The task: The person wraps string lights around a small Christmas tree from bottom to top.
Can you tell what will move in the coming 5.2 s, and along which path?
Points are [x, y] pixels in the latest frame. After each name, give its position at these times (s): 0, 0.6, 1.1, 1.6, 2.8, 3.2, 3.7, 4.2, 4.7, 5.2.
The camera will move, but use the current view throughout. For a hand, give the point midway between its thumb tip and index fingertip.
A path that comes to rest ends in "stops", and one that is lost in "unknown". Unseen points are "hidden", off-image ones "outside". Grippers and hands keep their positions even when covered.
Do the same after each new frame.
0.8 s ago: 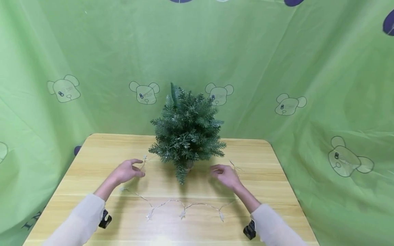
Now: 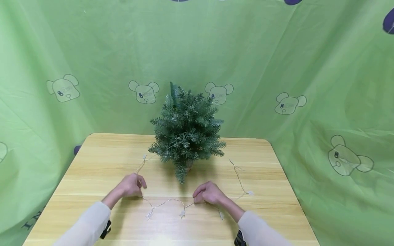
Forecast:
star string lights: [184, 206] [184, 206] [186, 199] [190, 188] [196, 187] [193, 186] [194, 184] [197, 165] [206, 164] [208, 167]
left hand: [154, 191] [148, 193] [145, 189] [147, 186] [138, 169] [136, 160] [133, 162] [140, 138] [155, 142] [167, 150]
right hand: [204, 197] [203, 202] [208, 198] [221, 188] [234, 191] [233, 193] [233, 192] [247, 176] [256, 166] [256, 166]

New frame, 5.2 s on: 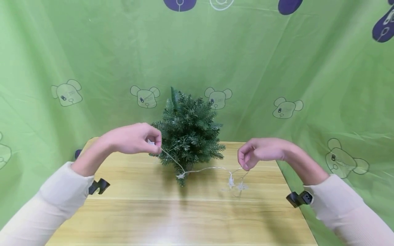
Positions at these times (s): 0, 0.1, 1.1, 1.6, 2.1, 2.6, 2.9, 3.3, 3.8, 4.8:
star string lights: [208, 168] [211, 168] [222, 166] [224, 166] [228, 167] [231, 169] [233, 169] [231, 167] [232, 168] [241, 163]
left hand: [168, 151] [172, 155] [195, 152] [198, 152] [202, 150] [205, 151] [207, 152] [206, 148] [208, 151] [238, 159]
right hand: [254, 167] [254, 166] [266, 161] [266, 162] [267, 162] [267, 163] [268, 163] [267, 163] [268, 162] [276, 155]

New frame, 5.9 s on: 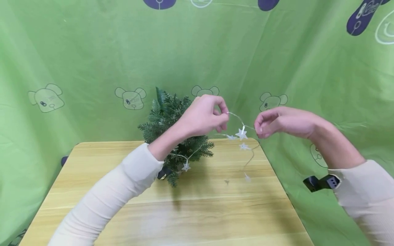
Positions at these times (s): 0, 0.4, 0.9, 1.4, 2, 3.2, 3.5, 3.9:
star string lights: [237, 133] [234, 127] [236, 132] [231, 134] [235, 126] [225, 99] [224, 104] [220, 98]
left hand: [235, 119] [234, 114] [232, 126] [227, 133] [242, 126] [230, 96] [226, 101] [221, 97]
right hand: [267, 134] [264, 128] [262, 130] [254, 131] [250, 128] [252, 132] [253, 135] [251, 131]

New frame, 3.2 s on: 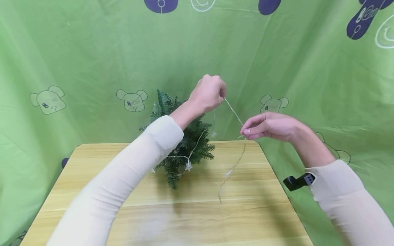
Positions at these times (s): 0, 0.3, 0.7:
left hand: [230, 98] [227, 103] [221, 99]

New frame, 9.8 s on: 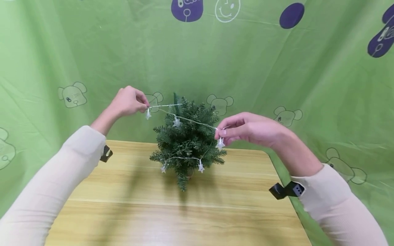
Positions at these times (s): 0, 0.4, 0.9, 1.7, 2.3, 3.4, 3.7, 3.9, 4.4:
star string lights: [177, 118] [177, 126] [170, 127] [187, 144] [191, 137] [195, 141] [197, 137] [197, 134] [197, 137]
left hand: [158, 109] [157, 115] [153, 114] [166, 130] [168, 121] [188, 122] [195, 126] [194, 126] [190, 124]
right hand: [229, 139] [223, 150] [213, 148] [246, 151] [257, 151] [270, 144] [272, 141] [274, 137] [276, 149]

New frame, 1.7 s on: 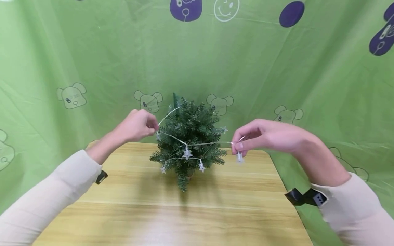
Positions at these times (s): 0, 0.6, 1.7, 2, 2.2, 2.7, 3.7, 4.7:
star string lights: [187, 145] [191, 137] [195, 142] [196, 138] [197, 135] [196, 138] [192, 134] [191, 134]
left hand: [165, 131] [168, 121] [187, 122] [195, 127] [193, 126] [190, 125] stops
right hand: [245, 152] [257, 152] [270, 144] [272, 141] [274, 137] [276, 149] [239, 98] [222, 98]

